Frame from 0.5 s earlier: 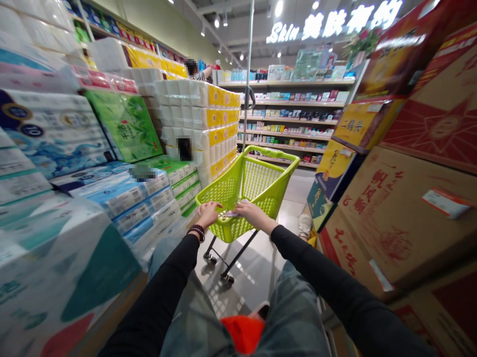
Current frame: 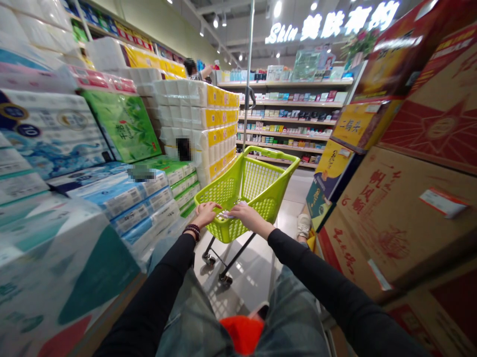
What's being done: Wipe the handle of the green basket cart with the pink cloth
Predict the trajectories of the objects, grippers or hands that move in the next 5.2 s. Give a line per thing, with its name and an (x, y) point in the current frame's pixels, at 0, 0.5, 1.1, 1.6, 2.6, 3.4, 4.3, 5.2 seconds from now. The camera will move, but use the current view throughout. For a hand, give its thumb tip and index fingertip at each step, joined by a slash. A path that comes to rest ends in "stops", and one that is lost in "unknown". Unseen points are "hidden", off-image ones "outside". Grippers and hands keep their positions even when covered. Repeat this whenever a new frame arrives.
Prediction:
pink cloth: (230, 213) (233, 210) (236, 208) (239, 204) (238, 204) (245, 200) (247, 203) (267, 197)
left hand: (215, 214)/(221, 208) (213, 214)/(221, 209) (214, 212)/(222, 208) (211, 209)/(219, 205) (227, 223)/(219, 223) (219, 223)/(213, 222) (214, 220)/(221, 213) (209, 219)/(215, 213)
right hand: (234, 215)/(226, 217) (233, 215)/(229, 214) (235, 213)/(233, 213) (242, 207)/(241, 207) (239, 207)/(239, 209) (248, 203)/(246, 205) (238, 206)/(233, 206) (255, 199)/(252, 199)

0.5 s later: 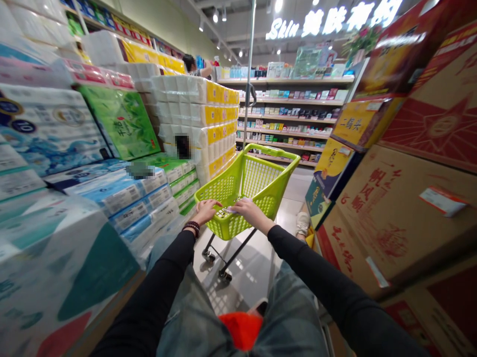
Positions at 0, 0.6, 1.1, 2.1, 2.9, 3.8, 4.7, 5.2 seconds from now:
pink cloth: (233, 208) (236, 206) (238, 202) (237, 202) (244, 198) (246, 201) (267, 195) (264, 194)
left hand: (211, 211)/(220, 207) (213, 210)/(222, 206) (210, 207)/(218, 203) (226, 220)/(218, 221) (218, 221)/(212, 220) (213, 218)/(220, 210) (208, 217)/(214, 211) (207, 218)/(215, 210)
right hand: (232, 212)/(228, 212) (234, 211)/(232, 210) (241, 205)/(241, 205) (238, 205)/(238, 206) (248, 201)/(245, 202) (238, 204)/(232, 204) (255, 197)/(251, 197) (262, 201)/(255, 198)

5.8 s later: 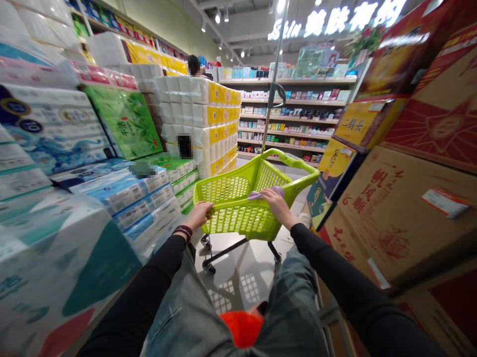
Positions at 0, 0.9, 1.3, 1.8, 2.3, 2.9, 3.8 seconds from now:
pink cloth: (266, 193) (265, 195) (267, 189) (270, 188) (255, 192) (254, 193) (286, 196)
left hand: (208, 218)/(215, 211) (206, 216)/(213, 209) (203, 214)/(208, 205) (239, 213)/(242, 194) (233, 208)/(237, 196) (233, 202)/(235, 195) (231, 204)/(233, 194)
right hand: (263, 199)/(256, 198) (254, 195)/(252, 198) (263, 195)/(258, 191) (264, 191)/(260, 193) (258, 197)/(254, 196) (246, 200)/(241, 197) (285, 192)/(277, 187)

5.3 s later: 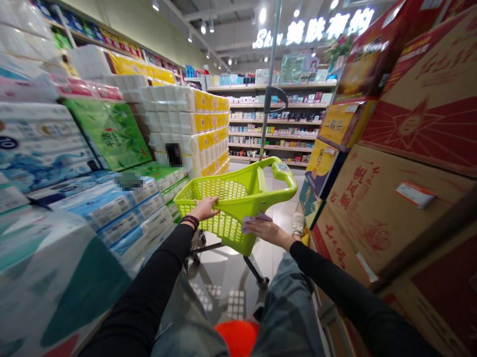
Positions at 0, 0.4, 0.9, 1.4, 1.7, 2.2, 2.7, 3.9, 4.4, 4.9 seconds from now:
pink cloth: (253, 222) (257, 211) (267, 194) (274, 190) (270, 195) (259, 193) (254, 205) (254, 189) (253, 197) (254, 191)
left hand: (219, 211)/(220, 201) (218, 210)/(219, 203) (218, 211)/(218, 204) (222, 210)/(222, 201) (230, 213)/(232, 199) (255, 216)/(251, 195) (249, 216)/(249, 196) (242, 213)/(240, 191) (236, 203)/(239, 192) (230, 206)/(232, 191)
right hand: (255, 228)/(246, 229) (257, 222)/(248, 221) (269, 200)/(259, 196) (269, 192)/(272, 189) (267, 191)/(269, 186) (264, 198)/(259, 194) (255, 212)/(246, 212) (260, 191)/(248, 193) (244, 207)/(232, 202) (251, 198)/(240, 193)

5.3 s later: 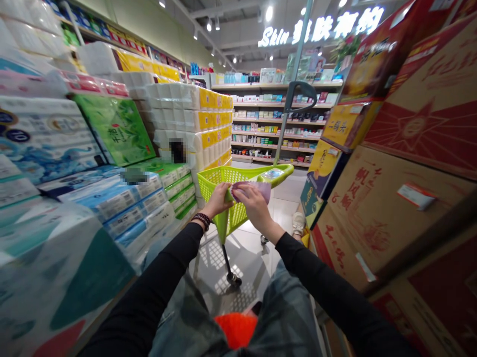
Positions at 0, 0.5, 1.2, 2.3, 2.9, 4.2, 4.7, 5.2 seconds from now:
pink cloth: (252, 190) (270, 186) (249, 183) (239, 185) (234, 182) (246, 185) (259, 183) (270, 178)
left hand: (231, 202)/(234, 189) (223, 204)/(226, 189) (221, 202)/(224, 189) (225, 194)/(229, 190) (223, 195)/(227, 191) (221, 195)/(225, 193) stops
right hand: (241, 198)/(231, 193) (267, 191)/(260, 195) (255, 184)/(245, 186) (246, 185)/(233, 185) (233, 182)/(230, 188) (245, 194)/(233, 186) (254, 194)/(245, 184) (268, 191)/(261, 180)

